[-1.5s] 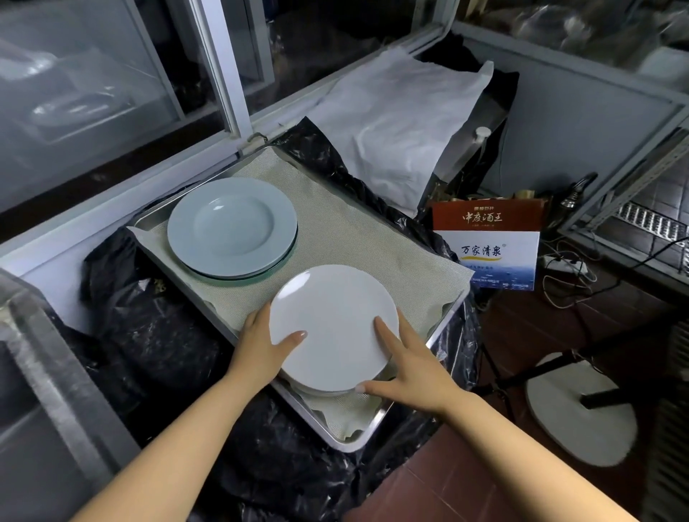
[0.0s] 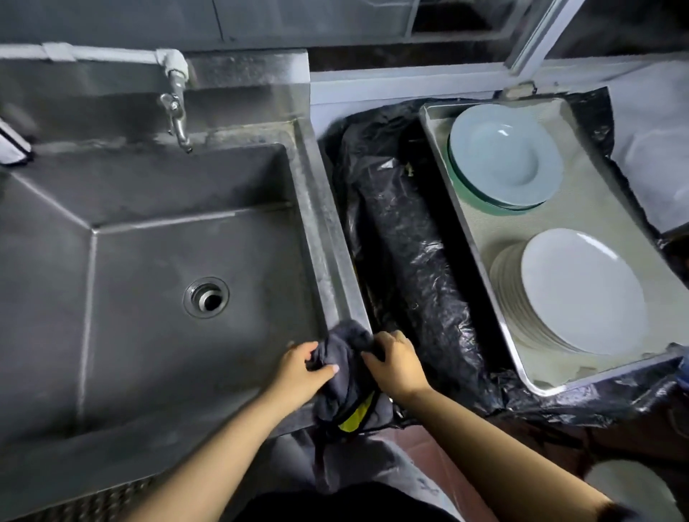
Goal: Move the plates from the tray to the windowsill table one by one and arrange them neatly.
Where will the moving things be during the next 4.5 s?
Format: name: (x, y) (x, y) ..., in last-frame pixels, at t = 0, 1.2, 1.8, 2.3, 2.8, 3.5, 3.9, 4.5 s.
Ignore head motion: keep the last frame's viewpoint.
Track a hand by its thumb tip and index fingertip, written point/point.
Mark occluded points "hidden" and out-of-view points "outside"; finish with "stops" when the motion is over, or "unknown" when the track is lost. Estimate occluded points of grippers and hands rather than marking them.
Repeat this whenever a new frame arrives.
dark gray cloth with yellow lining: (349, 375) (256, 246) (281, 204) (288, 167) (305, 193) (349, 246) (351, 261) (356, 336)
left hand: (334, 366)/(326, 353) (251, 252)/(231, 250) (230, 210)/(211, 195) (195, 151)/(191, 160) (252, 165)/(250, 179) (310, 222)/(310, 205) (319, 250)/(316, 238) (327, 357)/(324, 354)
right hand: (363, 352)/(374, 352) (349, 187)/(347, 161) (409, 150)/(410, 140) (427, 143)/(427, 134) (379, 154)/(387, 177) (376, 227)/(384, 216) (403, 254)/(380, 223) (397, 353)/(387, 341)

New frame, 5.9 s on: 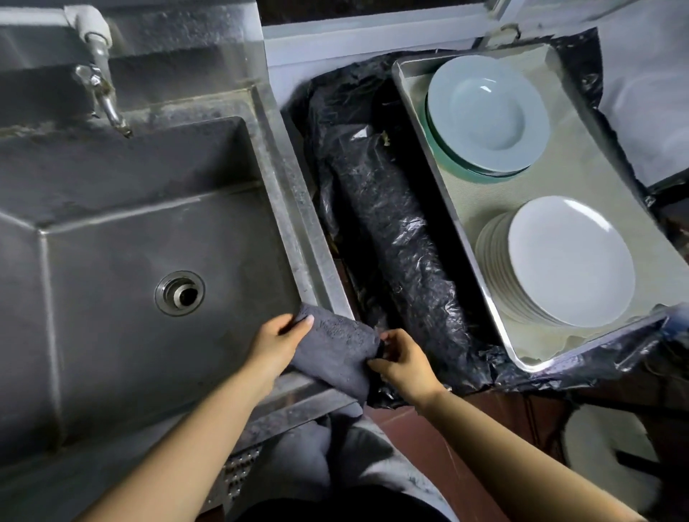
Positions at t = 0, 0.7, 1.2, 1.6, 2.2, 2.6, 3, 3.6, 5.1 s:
dark gray cloth with yellow lining: (334, 351) (341, 351) (351, 334) (351, 334) (351, 334) (351, 334) (351, 334) (351, 334) hidden
round white plate: (571, 260) (571, 260) (571, 260) (571, 260) (573, 263) (578, 263) (574, 263) (611, 257) hidden
left hand: (312, 316)/(313, 324) (346, 348)/(351, 306) (347, 368)/(346, 300) (483, 300)/(474, 220) (536, 308)/(525, 215) (545, 311)/(541, 215) (542, 314)/(533, 215) (593, 322)/(585, 207) unknown
right hand: (370, 366)/(377, 347) (353, 374)/(361, 328) (364, 374)/(371, 326) (526, 322)/(546, 273) (605, 327)/(627, 250) (604, 323)/(631, 242) (599, 320)/(622, 239) (638, 321)/(670, 229) unknown

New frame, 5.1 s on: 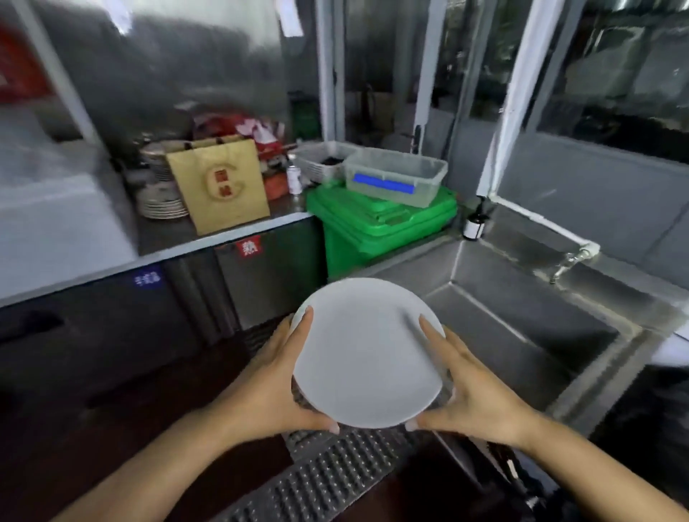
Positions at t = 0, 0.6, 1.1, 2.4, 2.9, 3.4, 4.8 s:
round white plate: (368, 352) outside outside hidden hidden hidden hidden
left hand: (341, 430)/(310, 297) outside unknown
right hand: (407, 428)/(419, 310) outside outside unknown

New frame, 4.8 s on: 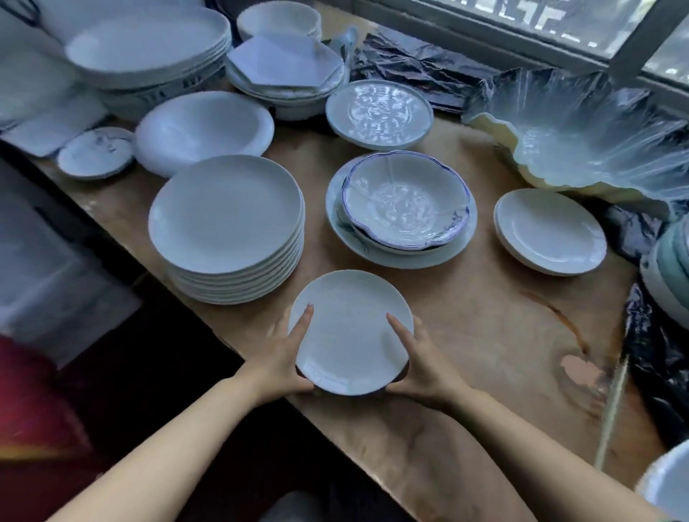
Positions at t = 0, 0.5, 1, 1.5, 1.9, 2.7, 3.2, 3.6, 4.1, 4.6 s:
round white plate: (351, 332) (349, 328) (335, 341) (335, 341) hidden hidden hidden hidden hidden hidden
left hand: (327, 385)/(308, 298) (323, 382)/(296, 299) (322, 459)/(338, 370) unknown
right hand: (376, 385)/(388, 310) (373, 381)/(396, 308) (392, 474)/(457, 402) unknown

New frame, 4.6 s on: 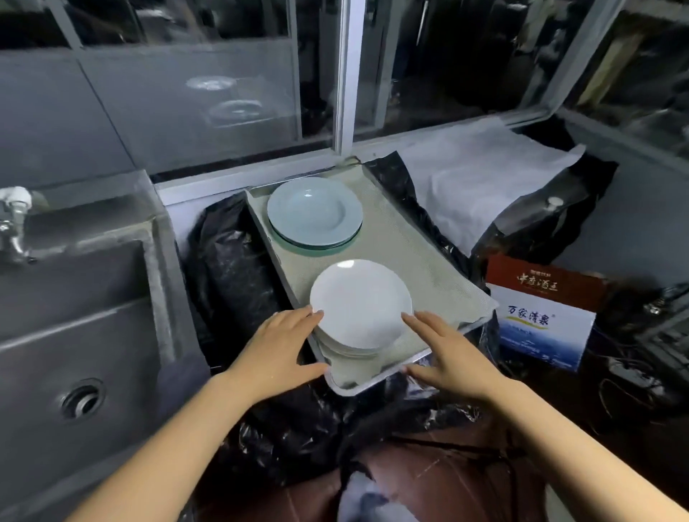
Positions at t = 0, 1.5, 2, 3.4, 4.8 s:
round white plate: (361, 303) (327, 302) outside hidden hidden
left hand: (335, 362)/(323, 300) (334, 364)/(268, 288) outside unknown
right hand: (400, 365)/(402, 310) (377, 332)/(351, 263) outside/(113, 468) unknown

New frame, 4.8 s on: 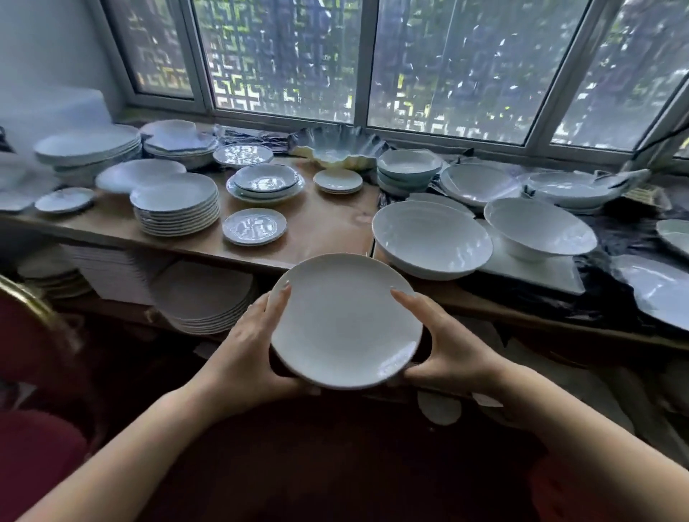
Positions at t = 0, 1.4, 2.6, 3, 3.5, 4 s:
round white plate: (344, 321) (252, 213) (251, 215) (251, 215) hidden hidden
left hand: (321, 393)/(289, 275) (242, 235)/(227, 202) (242, 226)/(226, 204) (263, 207)/(273, 195) (372, 312)/(422, 305) unknown
right hand: (390, 379)/(389, 286) (269, 231)/(271, 201) (275, 231)/(279, 206) (297, 222)/(310, 197) (405, 382)/(456, 347) unknown

